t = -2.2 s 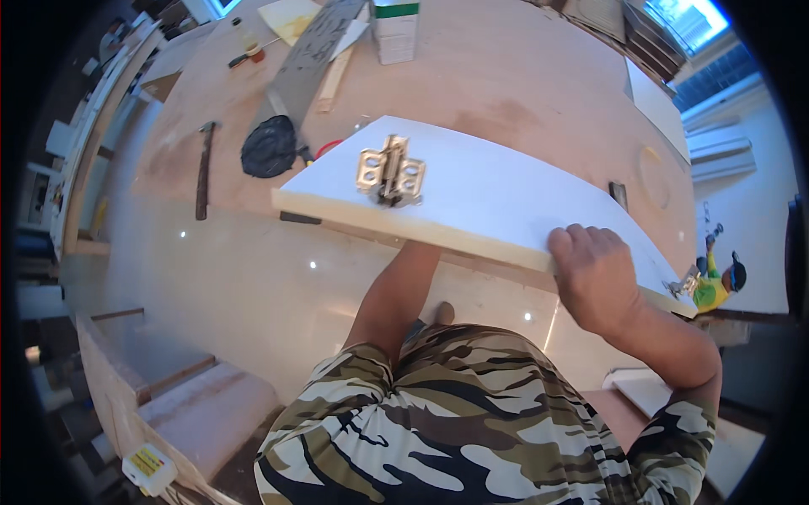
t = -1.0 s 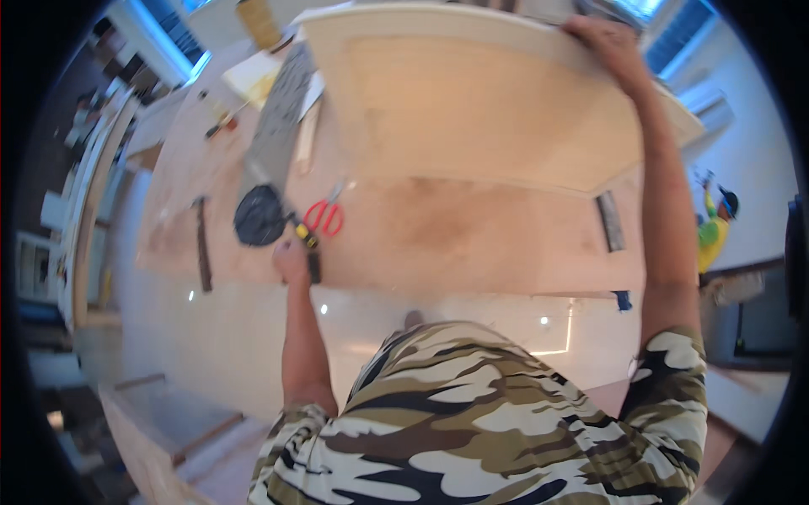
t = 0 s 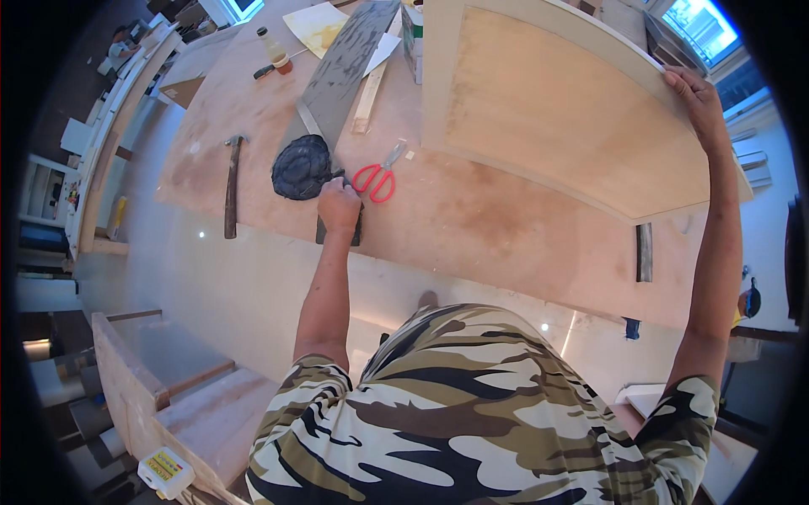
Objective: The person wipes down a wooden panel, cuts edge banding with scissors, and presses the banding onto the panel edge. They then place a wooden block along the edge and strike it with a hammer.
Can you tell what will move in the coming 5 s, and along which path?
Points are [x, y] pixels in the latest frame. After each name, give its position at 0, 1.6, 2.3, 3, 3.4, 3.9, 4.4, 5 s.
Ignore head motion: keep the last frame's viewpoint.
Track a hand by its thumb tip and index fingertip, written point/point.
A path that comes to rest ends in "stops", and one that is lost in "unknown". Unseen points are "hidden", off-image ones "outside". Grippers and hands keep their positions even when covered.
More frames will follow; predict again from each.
white wooden door panel with hinges: [569, 114] [559, 165] [553, 256] [541, 252] stops
red-handled scissors: [378, 177] [340, 278] [369, 313] [363, 326] stops
left hand: [347, 185]/[342, 179] [358, 290]/[343, 235] [381, 330]/[371, 281] [375, 337]/[368, 291] stops
right hand: [666, 74]/[663, 71] [639, 199]/[658, 173] [589, 322]/[599, 312] [578, 326]/[591, 318] [580, 324]/[591, 317] [583, 328]/[588, 319] stops

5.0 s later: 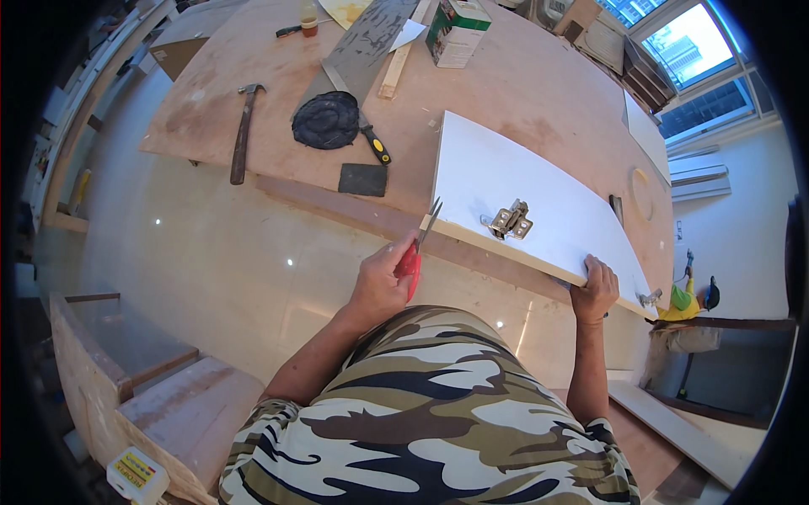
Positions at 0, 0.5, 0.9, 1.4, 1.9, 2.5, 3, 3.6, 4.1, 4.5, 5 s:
white wooden door panel with hinges: [547, 208] [548, 209] [548, 210] [552, 208] [553, 207] [580, 145] [580, 114] [590, 110] [598, 116] [617, 133] [618, 142]
red-handled scissors: [416, 250] [417, 246] [418, 248] [402, 250] [399, 244] [348, 210] [284, 155] [286, 143] stops
left hand: [411, 272]/[412, 231] [409, 265]/[411, 224] [415, 268]/[414, 231] [405, 264]/[397, 223] [406, 256]/[396, 221] [344, 212]/[341, 204] [282, 155]/[274, 159] [340, 121]/[332, 115] [531, 40]/[540, 15] [585, 48]/[590, 25] [606, 60]/[580, 40]
right hand: [584, 271]/[589, 260] [584, 270]/[588, 260] [582, 268]/[589, 259] [585, 265]/[592, 257] [588, 264]/[595, 256] [628, 176]/[642, 158] [637, 121]/[649, 94] [643, 119]/[656, 89] [622, 102]/[638, 75] [661, 173]/[675, 172] [647, 218]/[626, 216]

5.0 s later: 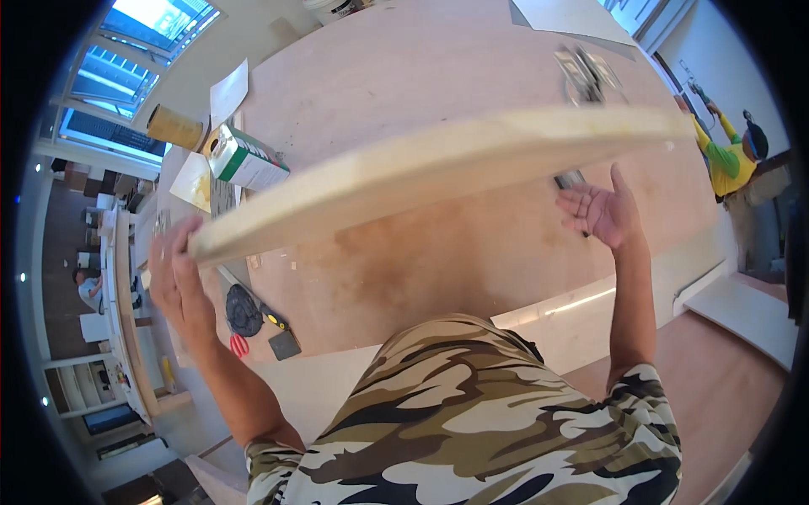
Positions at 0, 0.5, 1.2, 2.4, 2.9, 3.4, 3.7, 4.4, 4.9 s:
white wooden door panel with hinges: [404, 183] [405, 308] [327, 246] [344, 271] [329, 335] [382, 242] [383, 231] [362, 236] [350, 236]
left hand: [188, 256]/[187, 224] [240, 301]/[248, 308] [191, 295]/[210, 284] [213, 307]/[223, 280] [193, 331]/[196, 299] [216, 327]/[234, 314] [254, 337]/[265, 334] [262, 300]/[278, 291] [261, 341]/[273, 328]
right hand: [609, 168]/[580, 178] [597, 238]/[578, 232] [582, 214]/[561, 203] [647, 255]/[634, 209] [728, 299]/[701, 208] [748, 303]/[715, 209] [740, 289]/[706, 227] [688, 160]/[694, 169] [685, 211]/[725, 222]

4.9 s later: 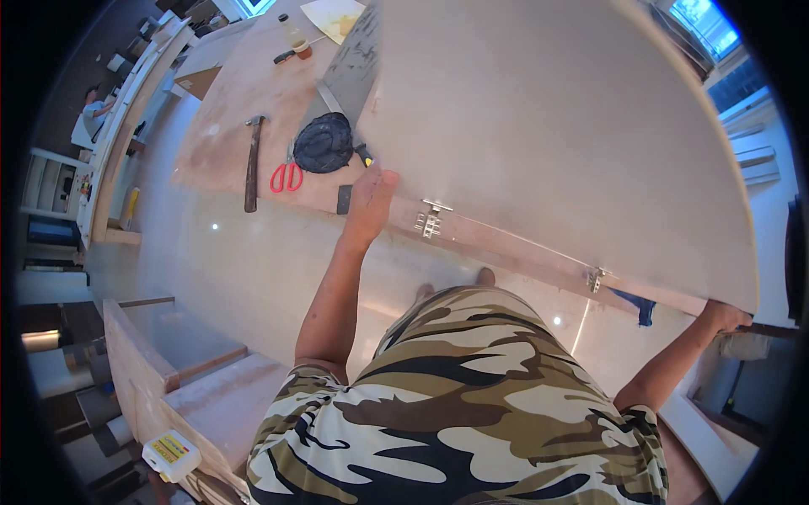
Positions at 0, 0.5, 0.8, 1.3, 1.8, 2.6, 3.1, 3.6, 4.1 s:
white wooden door panel with hinges: [562, 139] [639, 169] [663, 175] [672, 175] [675, 179] [672, 187] [683, 173] [751, 206] [750, 187]
left hand: [386, 174]/[391, 175] [374, 150]/[416, 131] [420, 118]/[445, 105] [479, 109]/[467, 96] [485, 103]/[465, 86] [439, 101]/[473, 96] [468, 66]/[495, 61] [677, 64]/[679, 52] [676, 60]/[681, 49]
right hand: [728, 269]/[744, 292] [739, 280]/[748, 304] [745, 282]/[751, 304] [748, 284]/[752, 303] [746, 293]/[749, 309] [750, 316]/[751, 326] [749, 321]/[748, 330] [731, 333]/[724, 332] [727, 326]/[718, 323]

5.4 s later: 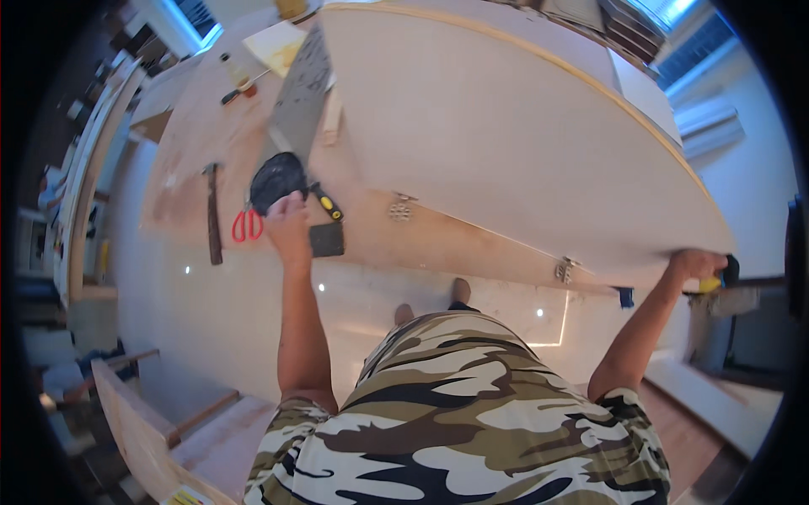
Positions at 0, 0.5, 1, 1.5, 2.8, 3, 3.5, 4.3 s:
white wooden door panel with hinges: [518, 151] [529, 188] [619, 165] [587, 163] [537, 141] [525, 143] [541, 139] [517, 139]
cream edge banding strip: hidden [662, 172] [662, 172] [640, 164] [619, 25] [592, 28] [594, 29] [525, 12]
left hand: [297, 192]/[298, 193] [234, 151]/[222, 137] [596, 147]/[568, 72] [548, 93]/[540, 52] [502, 75]/[467, 10] [566, 60]/outside outside [239, 37]/[253, 23]
right hand: [711, 245]/[711, 251] [704, 251]/[700, 244] [661, 181]/[646, 172] [623, 182]/[626, 180] [665, 82]/[661, 57] [682, 111]/[664, 78] [681, 117]/[669, 80] [663, 125]/[658, 90]

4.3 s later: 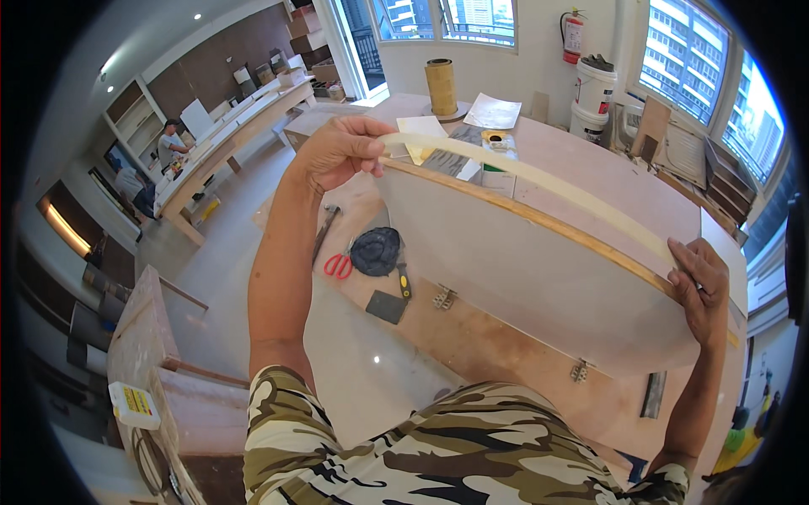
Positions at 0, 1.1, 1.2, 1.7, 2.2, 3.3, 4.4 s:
white wooden door panel with hinges: [537, 271] [559, 283] [564, 279] [551, 288] [542, 273] [519, 265] [529, 266]
cream edge banding strip: [537, 174] [661, 187] [643, 178] [635, 226] [646, 188] [535, 185] [545, 201]
left hand: [381, 143]/[393, 134] [517, 226]/[529, 213] [519, 249]/[528, 238] [613, 237]/[637, 172] [417, 121]/[419, 113] [373, 143]/[366, 144] [374, 149]/[371, 149]
right hand: [671, 275]/[673, 240] [698, 237]/[703, 223] [699, 236]/[704, 222] [701, 275]/[709, 238] [700, 257]/[704, 230] [685, 270]/[691, 238] [676, 282]/[684, 250]

